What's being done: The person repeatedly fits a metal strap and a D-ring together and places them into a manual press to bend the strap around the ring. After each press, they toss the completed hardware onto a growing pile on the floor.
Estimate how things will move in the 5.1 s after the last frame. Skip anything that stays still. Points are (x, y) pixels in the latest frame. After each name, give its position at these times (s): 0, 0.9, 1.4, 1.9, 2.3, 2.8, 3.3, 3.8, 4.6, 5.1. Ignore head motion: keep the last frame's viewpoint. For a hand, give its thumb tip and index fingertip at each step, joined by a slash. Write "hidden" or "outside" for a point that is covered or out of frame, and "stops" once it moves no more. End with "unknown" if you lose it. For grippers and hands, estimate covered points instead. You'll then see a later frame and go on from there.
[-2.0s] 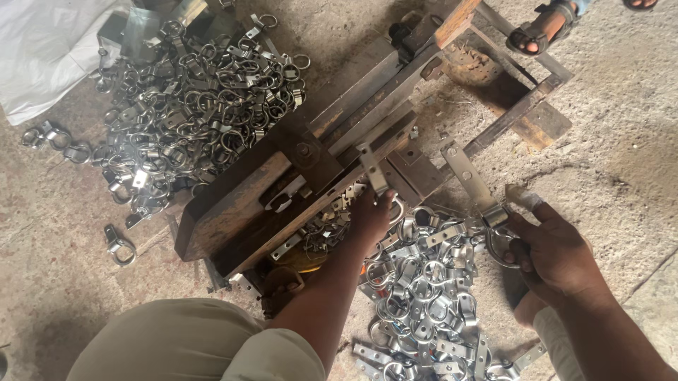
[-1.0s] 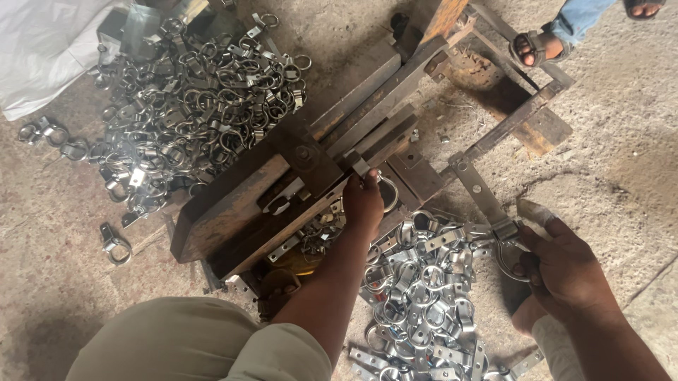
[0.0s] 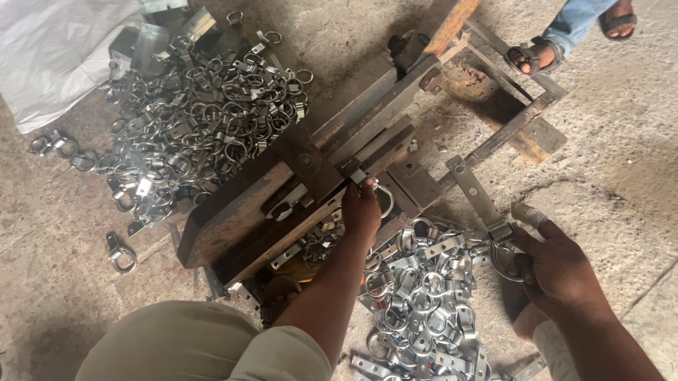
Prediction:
metal strap with ring: (368, 183) (443, 193) hidden hidden hidden hidden hidden hidden hidden hidden
metal strap with ring: (489, 217) (500, 212) (440, 214) (368, 196) (372, 198) (376, 195) stops
metal strap with ring: hidden hidden hidden hidden hidden (447, 257) (517, 333) (510, 309) stops
left hand: (368, 180)/(370, 180) (432, 178)/(434, 178) (460, 220)/(464, 233) (371, 203)/(367, 205) (373, 196)/(373, 205) (376, 191)/(377, 191) stops
right hand: (520, 236)/(512, 212) (524, 232)/(527, 206) (474, 242)/(492, 233) (434, 265)/(458, 256) (427, 268)/(449, 252) (439, 265)/(444, 241) (515, 311)/(511, 281) (509, 298)/(500, 265) (506, 301)/(501, 268) (508, 296)/(501, 272)

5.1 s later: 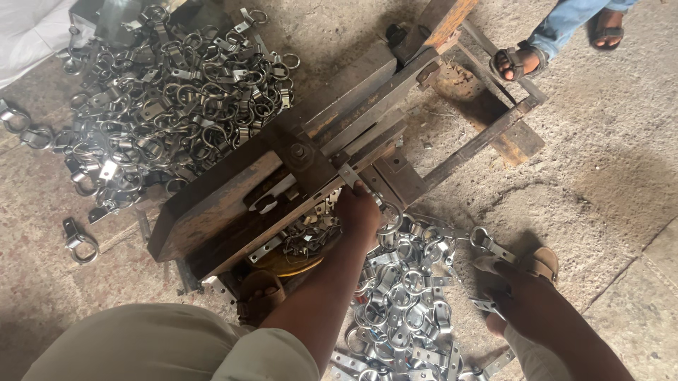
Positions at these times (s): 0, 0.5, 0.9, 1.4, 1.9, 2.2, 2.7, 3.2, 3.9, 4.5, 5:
metal strap with ring: (363, 187) (362, 194) (373, 184) (359, 179) (359, 179) (358, 179) (416, 181) hidden hidden hidden hidden
metal strap with ring: (487, 306) (488, 301) (486, 305) (486, 305) (485, 303) (484, 303) (486, 295) (442, 229) (383, 208) (367, 177) (356, 187)
left hand: (357, 182)/(361, 188) (381, 197)/(378, 196) (386, 183)/(362, 170) (362, 174)/(358, 177) (363, 179)/(360, 185) (363, 174)/(362, 177) (405, 183)/(389, 170) (438, 228)/(449, 250) (379, 198)/(363, 186) (369, 187)/(375, 193) (366, 189)/(360, 185)
right hand: (486, 290)/(480, 267) (491, 290)/(484, 260) (486, 292)/(484, 264) (484, 292)/(481, 265) (484, 290)/(481, 263) (482, 290)/(483, 264) (485, 280)/(478, 256) (477, 252)/(475, 239) (416, 262)/(425, 263) (437, 286)/(441, 271) (523, 253)/(589, 200)

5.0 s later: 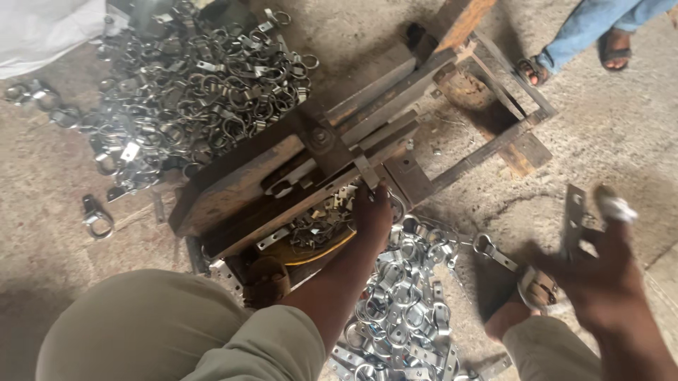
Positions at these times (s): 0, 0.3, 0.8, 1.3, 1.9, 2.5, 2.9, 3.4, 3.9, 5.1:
metal strap with ring: (572, 235) (559, 253) (553, 249) (542, 250) (536, 249) (536, 249) (535, 248) (533, 248) (536, 248) (380, 185)
left hand: (383, 183)/(376, 180) (385, 184)/(383, 186) (384, 183)/(381, 187) (386, 191)/(379, 187) (378, 173)/(379, 178) (367, 172)/(364, 173) (366, 172)/(364, 174) (369, 171)/(365, 173) (370, 183)/(365, 182) (391, 186)/(390, 186)
right hand: (532, 246)/(598, 201) (532, 272)/(554, 253) (528, 258)/(573, 219) (516, 261)/(554, 240) (513, 262)/(549, 219) (512, 260)/(548, 222) (510, 259)/(546, 220) (511, 260)/(543, 239) (512, 260)/(546, 233) (408, 270)/(415, 251)

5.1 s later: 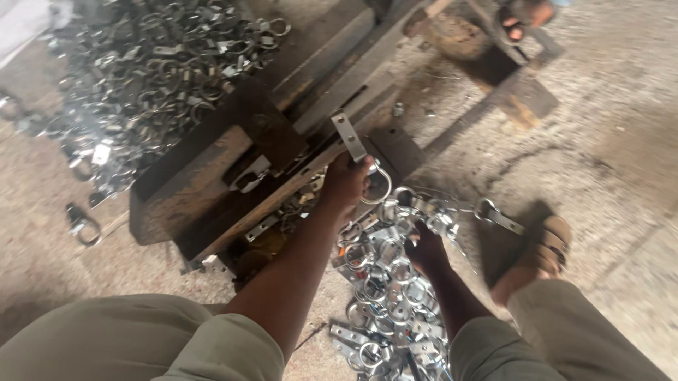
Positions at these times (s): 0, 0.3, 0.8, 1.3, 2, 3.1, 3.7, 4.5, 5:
metal strap with ring: (360, 157) (359, 162) (356, 166) (361, 164) (376, 149) (360, 158) (353, 159) hidden hidden
metal strap with ring: hidden hidden hidden hidden (507, 279) (494, 262) (499, 261) (412, 181) (358, 166)
left hand: (371, 156)/(371, 156) (369, 163)/(366, 169) (359, 164)/(359, 168) (361, 163)/(360, 162) (388, 162)/(381, 152) (367, 156)/(352, 157) (361, 166)/(353, 161) (415, 172)/(414, 180) (355, 164)/(363, 166)
right hand: (407, 241)/(414, 220) (395, 235)/(403, 214) (392, 242)/(402, 213) (424, 263)/(430, 230) (507, 294)/(511, 234) (492, 278)/(497, 228) (495, 277)/(504, 226) (417, 216)/(440, 183) (393, 269)/(395, 238)

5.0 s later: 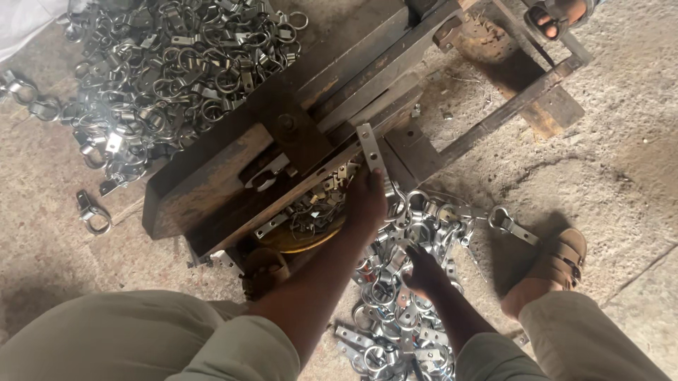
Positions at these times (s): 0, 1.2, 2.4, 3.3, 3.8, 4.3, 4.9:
metal strap with ring: (379, 171) (373, 170) (385, 154) (377, 164) (373, 166) (343, 103) hidden
metal strap with ring: hidden hidden (503, 253) (495, 255) (496, 255) (505, 240) (376, 171)
left hand: (376, 169)/(383, 172) (365, 165)/(372, 168) (395, 158)/(379, 149) (382, 158)/(359, 150) (381, 165)/(372, 165) (378, 96)/(370, 73) (386, 162)/(377, 168)
right hand: (405, 277)/(408, 245) (420, 301)/(430, 260) (499, 277)/(529, 225) (495, 280)/(520, 229) (498, 280)/(527, 230) (488, 246)/(545, 204) (423, 274)/(447, 254)

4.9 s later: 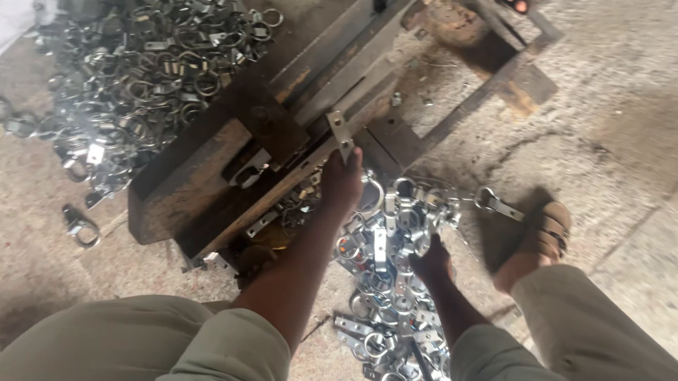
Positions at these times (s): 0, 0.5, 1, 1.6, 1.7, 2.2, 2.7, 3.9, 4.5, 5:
metal strap with ring: (352, 157) (349, 160) (348, 161) (352, 161) (350, 162) (353, 154) (365, 139) (356, 148) (356, 147) (368, 149)
metal strap with ring: hidden hidden hidden hidden hidden (424, 260) (515, 240) (505, 227) (514, 232) (506, 228)
left hand: (360, 146)/(352, 154) (347, 143)/(348, 151) (338, 143)/(346, 155) (338, 144)/(342, 150) (340, 142)/(346, 149) (362, 148)/(355, 145) (372, 147)/(367, 146) (352, 139)/(343, 138) (355, 142)/(350, 135) (375, 152)/(367, 146)
right hand: (411, 256)/(433, 233) (384, 266)/(411, 240) (395, 261)/(411, 234) (382, 255)/(408, 231) (385, 262)/(412, 229) (425, 273)/(428, 237) (494, 249)/(517, 192) (496, 247)/(491, 239) (497, 242)/(508, 210) (494, 235)/(514, 182)

